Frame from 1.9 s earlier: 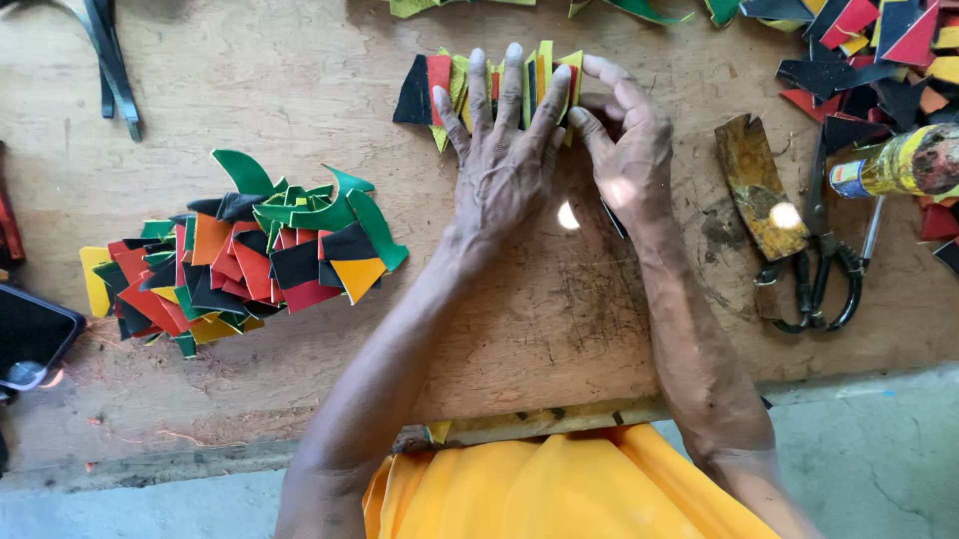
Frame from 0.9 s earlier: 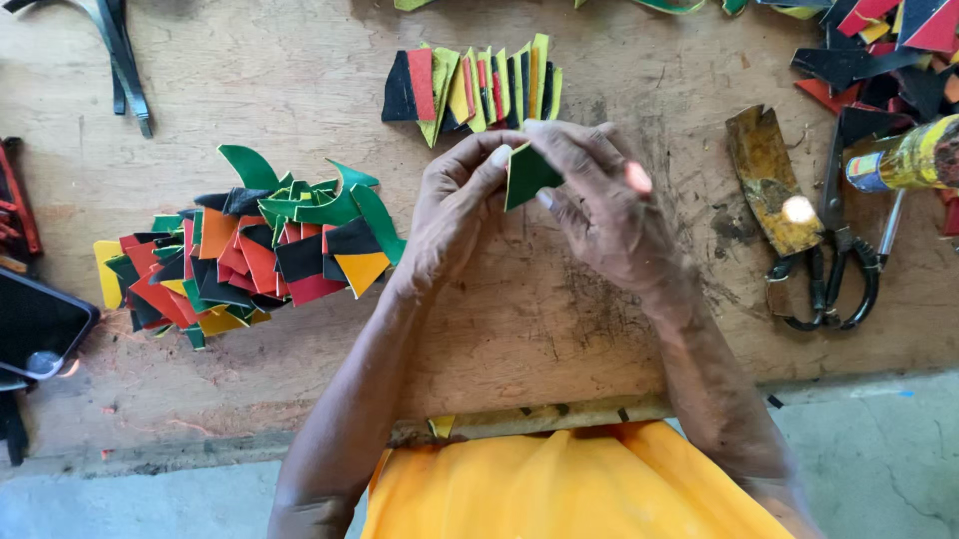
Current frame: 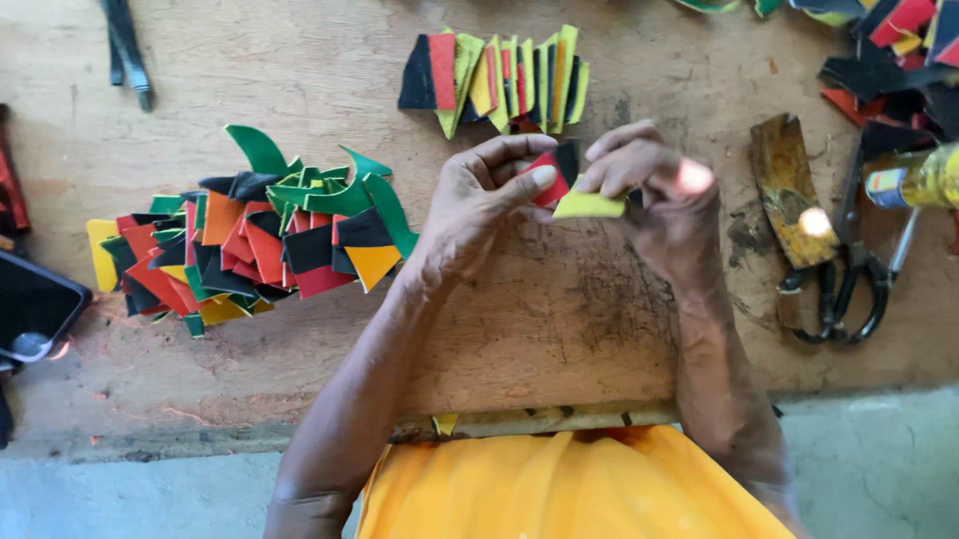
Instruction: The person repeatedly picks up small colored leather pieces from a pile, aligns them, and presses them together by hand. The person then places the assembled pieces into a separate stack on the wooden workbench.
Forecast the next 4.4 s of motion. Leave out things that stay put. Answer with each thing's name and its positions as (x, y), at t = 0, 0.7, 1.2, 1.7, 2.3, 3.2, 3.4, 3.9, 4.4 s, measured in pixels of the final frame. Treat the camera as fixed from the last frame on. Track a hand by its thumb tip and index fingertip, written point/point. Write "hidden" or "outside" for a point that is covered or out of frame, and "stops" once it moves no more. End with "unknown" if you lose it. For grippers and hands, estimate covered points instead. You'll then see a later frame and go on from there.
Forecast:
black and red leather piece: (554, 174) (511, 162) (515, 167) (516, 167) (514, 169) (514, 169) (519, 178) (523, 191) (526, 198)
large notched green leather piece: (587, 204) (584, 156) (568, 161) (565, 160) (562, 165) (561, 165) (565, 176) (569, 190) (572, 197)
left hand: (543, 176)/(551, 148) (519, 159)/(523, 146) (519, 162)/(523, 141) (517, 162)/(522, 143) (518, 163)/(523, 144) (517, 163)/(522, 145) (528, 175)/(530, 152) (534, 176)/(543, 172) (540, 185)/(547, 176)
right hand: (581, 210)/(601, 196) (594, 166)/(592, 122) (577, 177)/(583, 118) (597, 150)/(579, 116) (595, 154)/(573, 124) (593, 160)/(575, 129) (581, 176)/(573, 148) (563, 188)/(573, 160) (570, 183)/(572, 162)

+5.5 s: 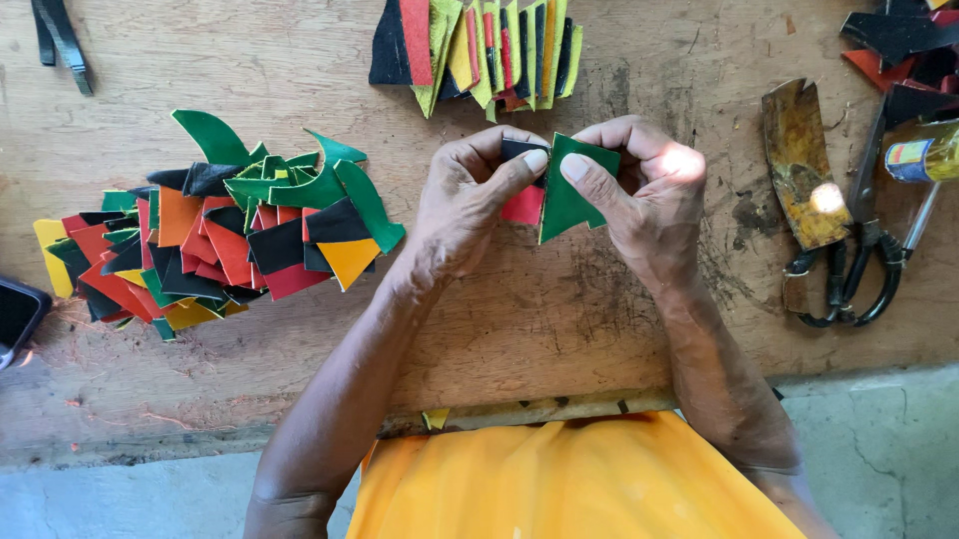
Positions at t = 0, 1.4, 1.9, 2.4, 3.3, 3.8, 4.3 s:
black and red leather piece: (523, 183) (516, 176) (520, 183) (520, 179) (518, 171) (521, 154) (525, 166)
large notched green leather piece: (575, 184) (570, 172) (575, 176) (573, 171) (573, 170) (577, 158) (583, 163)
left hand: (539, 161)/(548, 151) (533, 166)/(540, 131) (533, 173)/(522, 129) (534, 167)/(524, 128) (535, 182)/(522, 134) (529, 172)/(523, 128) (537, 190)/(535, 139)
right hand: (567, 164)/(576, 151) (561, 169)/(562, 157) (563, 175)/(567, 162) (560, 168)/(564, 157) (558, 179)/(568, 161) (561, 183)/(565, 156) (564, 195)/(567, 151)

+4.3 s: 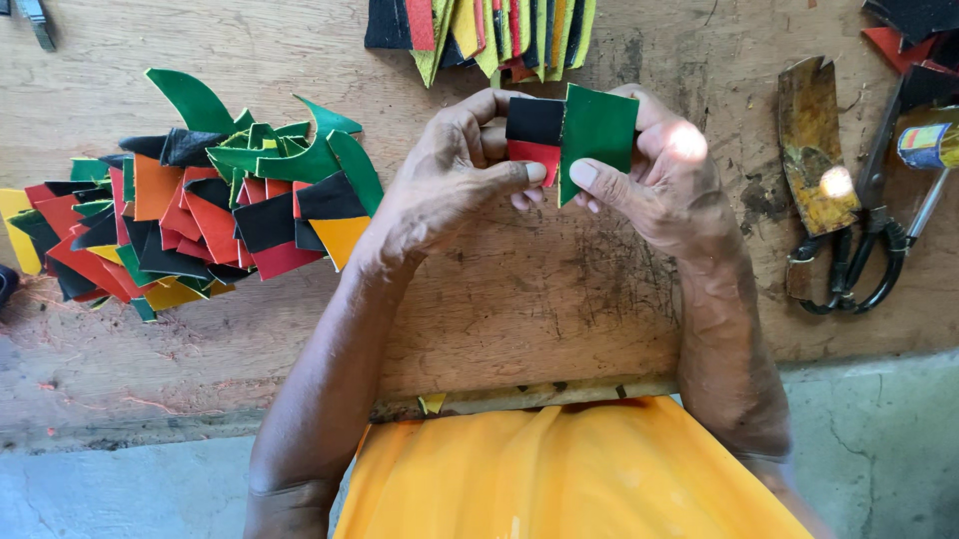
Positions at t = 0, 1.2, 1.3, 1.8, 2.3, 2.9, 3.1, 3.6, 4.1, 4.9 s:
black and red leather piece: (533, 141) (530, 125) (534, 115) (540, 105) (541, 98) (539, 108) (530, 116) (530, 142) (530, 130) (552, 218)
large notched green leather piece: (596, 139) (592, 127) (596, 115) (601, 105) (603, 97) (599, 115) (584, 118) (584, 140) (587, 127) (587, 192)
left hand: (546, 168)/(545, 111) (547, 151)/(543, 101) (547, 142)/(540, 109) (550, 144)/(551, 111) (553, 137)/(559, 94) (552, 136)/(551, 98) (541, 104)/(549, 103) (555, 118)/(552, 120) (570, 136)/(551, 92) (534, 285)/(558, 230)
right hand: (575, 174)/(579, 126) (566, 149)/(580, 119) (576, 142)/(578, 105) (574, 144)/(571, 109) (581, 131)/(563, 114) (569, 139)/(563, 122) (598, 121)/(573, 114) (574, 127)/(568, 129) (623, 80)/(613, 64) (595, 238)/(609, 223)

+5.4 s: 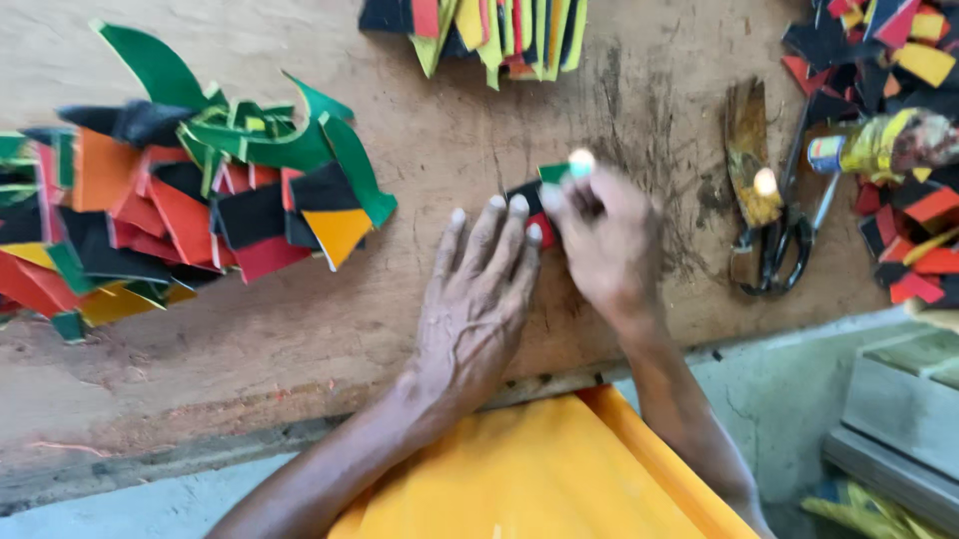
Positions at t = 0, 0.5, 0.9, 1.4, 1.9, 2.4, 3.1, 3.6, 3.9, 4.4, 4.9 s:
black and red leather piece: (532, 211) (535, 212) (536, 210) (538, 212) (534, 206) (536, 203) (539, 206) (540, 203) (537, 204) (536, 208) (580, 203)
large notched green leather piece: (560, 177) (558, 176) (556, 201) (569, 201) (567, 185) (558, 174) (573, 188) (572, 190) (578, 190) (578, 194) (571, 154)
small black rectangular piece: (571, 187) (552, 157) (534, 129) (571, 168) hidden hidden hidden hidden (597, 256) (632, 130) (688, 164)
left hand: (510, 291)/(527, 228) (517, 291)/(530, 232) (515, 290)/(526, 231) (517, 288)/(530, 231) (514, 290)/(528, 225) (508, 288)/(528, 221) (508, 283)/(533, 219) (505, 284)/(529, 221) (500, 289)/(530, 221) (511, 262)/(531, 228) (540, 191)/(521, 154)
right hand: (552, 186)/(567, 192) (552, 181)/(569, 185) (544, 135)/(561, 135) (568, 144)/(581, 153) (564, 208)/(582, 215) (564, 164)/(587, 178) (570, 211)/(584, 207) (581, 168)/(603, 171) (590, 258)/(605, 249) (613, 105)/(626, 122) (662, 144)/(661, 150)

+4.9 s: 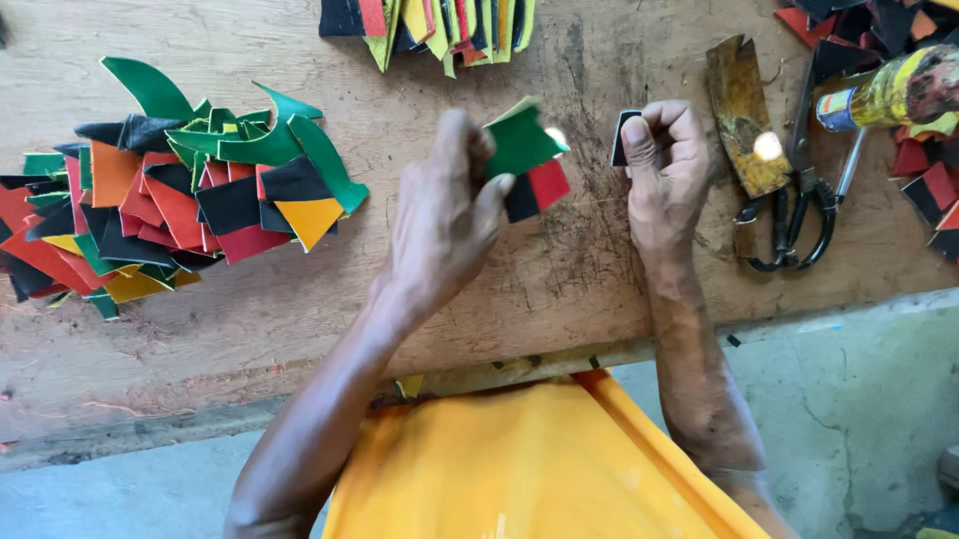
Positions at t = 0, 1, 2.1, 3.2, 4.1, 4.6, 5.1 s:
black and red leather piece: (535, 189) (490, 206) (501, 182) (306, 209) stops
large notched green leather piece: (518, 142) (486, 163) (476, 129) (282, 155) stops
small black rectangular piece: (623, 138) (588, 179) stops
orange and black leather piece: hidden hidden outside outside outside (552, 24) (497, 72)
small curved green leather piece: hidden hidden outside outside outside (559, 71) (508, 119)
left hand: (501, 181)/(475, 148) (466, 202)/(459, 150) (468, 165)/(442, 112) (487, 232)/(494, 194) (530, 63)/outside (526, 46)/(535, 7) (475, 96)/(492, 63)
right hand: (627, 121)/(633, 127) (570, 155)/(596, 128) (546, 132)/(527, 105) (365, 159)/(354, 135) outside (576, 72)/(571, 58) (508, 127)/(502, 62)

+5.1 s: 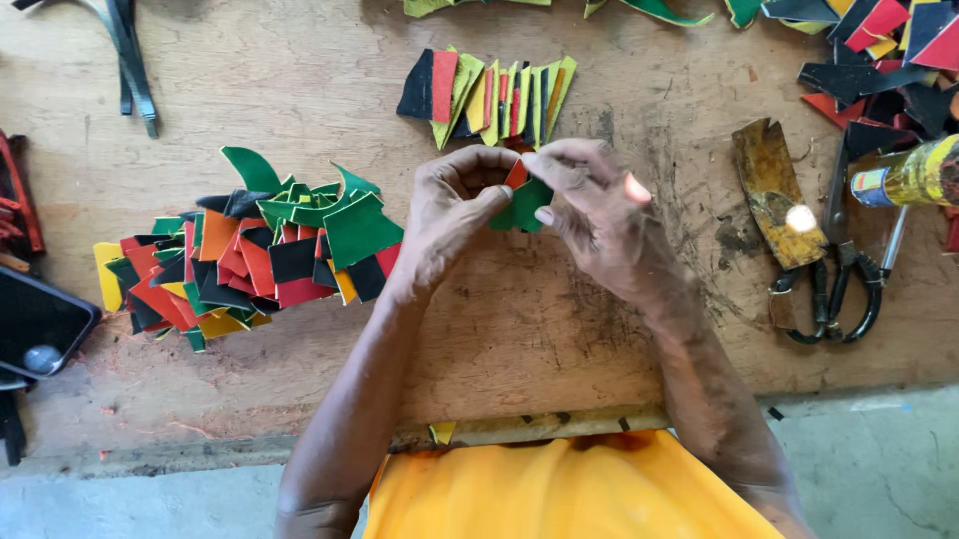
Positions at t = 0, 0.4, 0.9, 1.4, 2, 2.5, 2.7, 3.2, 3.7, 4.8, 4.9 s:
orange and black leather piece: (517, 174) (512, 208) (490, 188) (495, 194) (499, 197) (499, 198) (500, 198) (499, 205) (508, 219) (508, 227) (507, 228)
small curved green leather piece: (526, 208) (524, 226) (557, 165) (546, 188) (546, 188) (544, 190) (545, 189) (542, 194) (552, 209) stops
left hand: (508, 187)/(522, 162) (514, 184)/(516, 179) (490, 168)/(487, 142) (505, 186)/(498, 156) (509, 193)/(507, 163) (509, 192)/(509, 164) (511, 195)/(511, 164) (512, 196)/(515, 171) (526, 202)/(534, 187) (526, 212)/(524, 181) (526, 212)/(523, 182)
right hand: (534, 211)/(524, 164) (527, 218)/(543, 203) (574, 194)/(579, 171) (549, 207)/(553, 172) (551, 202)/(556, 176) (548, 205)/(554, 177) (549, 205)/(554, 176) (546, 209)/(551, 180) (548, 198)/(547, 193) (543, 204)/(550, 202) (542, 205)/(549, 203)

